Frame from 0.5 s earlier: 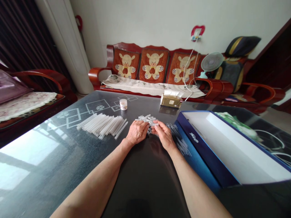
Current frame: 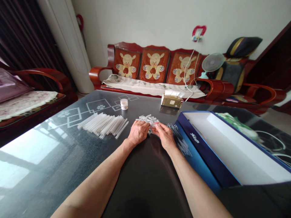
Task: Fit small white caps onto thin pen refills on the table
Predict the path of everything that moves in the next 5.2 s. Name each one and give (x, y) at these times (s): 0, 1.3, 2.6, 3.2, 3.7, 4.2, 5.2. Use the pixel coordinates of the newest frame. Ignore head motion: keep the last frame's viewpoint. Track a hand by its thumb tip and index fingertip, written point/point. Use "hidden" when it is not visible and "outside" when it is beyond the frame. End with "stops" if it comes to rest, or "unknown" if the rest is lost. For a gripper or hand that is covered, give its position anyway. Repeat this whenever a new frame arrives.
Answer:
translucent white pen: (151, 125) (152, 122) (196, 127) stops
translucent white pen barrel: hidden hidden hidden hidden (123, 122) (146, 143) (148, 130)
left hand: (150, 126)/(149, 128) (150, 126)/(150, 124) (143, 124)/(147, 120) (127, 126)/(129, 128) (128, 127)/(129, 127) (140, 137)/(144, 130) (150, 131)/(150, 132)
right hand: (155, 124)/(154, 124) (154, 123)/(155, 120) (203, 131)/(200, 133) (159, 142)/(154, 140) (155, 147)/(150, 145) (155, 147)/(150, 144) (168, 140)/(169, 141)

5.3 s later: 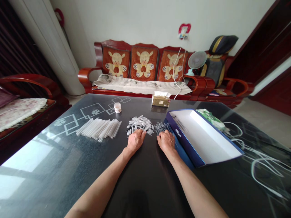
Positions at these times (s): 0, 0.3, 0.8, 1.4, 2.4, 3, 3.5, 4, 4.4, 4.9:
translucent white pen barrel: (144, 131) (146, 129) (141, 124) (139, 126) (134, 131) (129, 129) (129, 130) (130, 130) (132, 129) (133, 128)
thin pen refill: hidden (161, 127) (160, 116) hidden (146, 126) hidden hidden hidden hidden hidden
small black pen end plug: hidden hidden hidden hidden hidden hidden (140, 133) (140, 132) (143, 126) (143, 125)
left hand: (145, 132)/(145, 133) (145, 131)/(148, 128) (143, 127)/(145, 123) (144, 127)/(144, 123) (143, 127)/(143, 125) (136, 125)/(139, 120) (135, 125)/(138, 120) (136, 125)/(139, 120) (140, 126)/(141, 124) (141, 127)/(142, 124)
right hand: (158, 136)/(159, 137) (161, 131)/(160, 132) (158, 116)/(156, 115) unknown

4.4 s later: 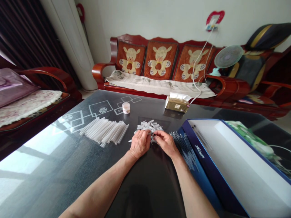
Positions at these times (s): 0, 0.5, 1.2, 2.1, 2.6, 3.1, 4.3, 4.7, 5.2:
translucent white pen barrel: (140, 137) (140, 137) (141, 135) (142, 136) (142, 136) (142, 136) (142, 129) (139, 128) (141, 130)
left hand: (149, 135)/(151, 132) (151, 136)/(152, 133) (151, 135)/(152, 133) (153, 137)/(153, 135) (153, 137)/(153, 135) (153, 137)/(153, 135) (140, 125)/(143, 127) (139, 124)/(142, 125) (144, 128)/(144, 125)
right hand: (155, 136)/(153, 134) (155, 135)/(154, 133) (154, 135)/(153, 132) (156, 134)/(155, 136) (156, 135)/(155, 137) (156, 134)/(156, 139) (155, 131)/(153, 139) (153, 135)/(152, 137) (147, 142)/(148, 144)

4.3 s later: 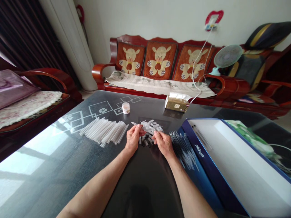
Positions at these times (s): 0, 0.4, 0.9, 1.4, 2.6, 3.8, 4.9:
translucent white pen barrel: (141, 128) (139, 128) (141, 129) (143, 130) (147, 131) (149, 135) (151, 133)
small white pen cap: hidden hidden (146, 140) (156, 130) (154, 129) (154, 136) (154, 131)
left hand: (140, 124)/(143, 127) (139, 124)/(142, 125) (144, 128)/(144, 125) (146, 131)/(147, 128) (148, 135)/(151, 132) (147, 135)/(151, 131) (150, 136)/(151, 135)
right hand: (155, 131)/(153, 139) (153, 135)/(152, 137) (147, 142)/(148, 144) (157, 131)/(156, 130) (157, 130)/(156, 127) (154, 130)/(156, 131) (157, 129)/(154, 127)

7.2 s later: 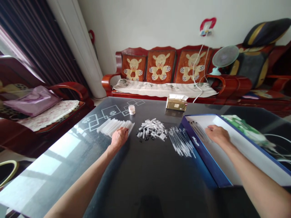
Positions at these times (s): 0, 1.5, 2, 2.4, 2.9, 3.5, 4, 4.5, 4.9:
translucent white pen barrel: (126, 128) hidden (139, 126) (144, 133) (143, 136) (143, 137) stops
thin pen refill: hidden hidden hidden hidden (171, 130) (167, 131) (171, 134) (165, 137) (162, 137)
right hand: (206, 129)/(206, 130) (161, 148)/(156, 147) (164, 145)/(160, 143) (170, 139)/(171, 141) (172, 135)/(172, 136) (170, 138)/(169, 130) (170, 134)/(169, 133) (164, 137)/(162, 136) (167, 135)/(168, 134)

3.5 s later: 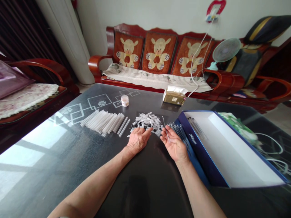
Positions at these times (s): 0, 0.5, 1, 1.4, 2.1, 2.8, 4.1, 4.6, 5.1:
thin pen refill: (165, 128) (170, 131) (162, 135) (159, 134) (156, 134) (155, 131) (154, 134) hidden hidden
small black pen end plug: hidden hidden hidden hidden hidden hidden hidden (153, 136) (151, 127)
left hand: (150, 134)/(151, 129) (151, 134)/(150, 132) (153, 138)/(153, 134) (152, 137)/(151, 137) (147, 133)/(154, 126) (150, 136)/(154, 130) (150, 135)/(151, 132) (145, 129)/(145, 125) (146, 130)/(147, 127)
right hand: (168, 136)/(167, 127) (169, 132)/(167, 131) (162, 135)/(158, 134) (166, 133)/(166, 131) (160, 136)/(157, 132) (162, 134)/(162, 129) (163, 133)/(164, 130) (155, 137)/(153, 133) (152, 128)/(152, 127)

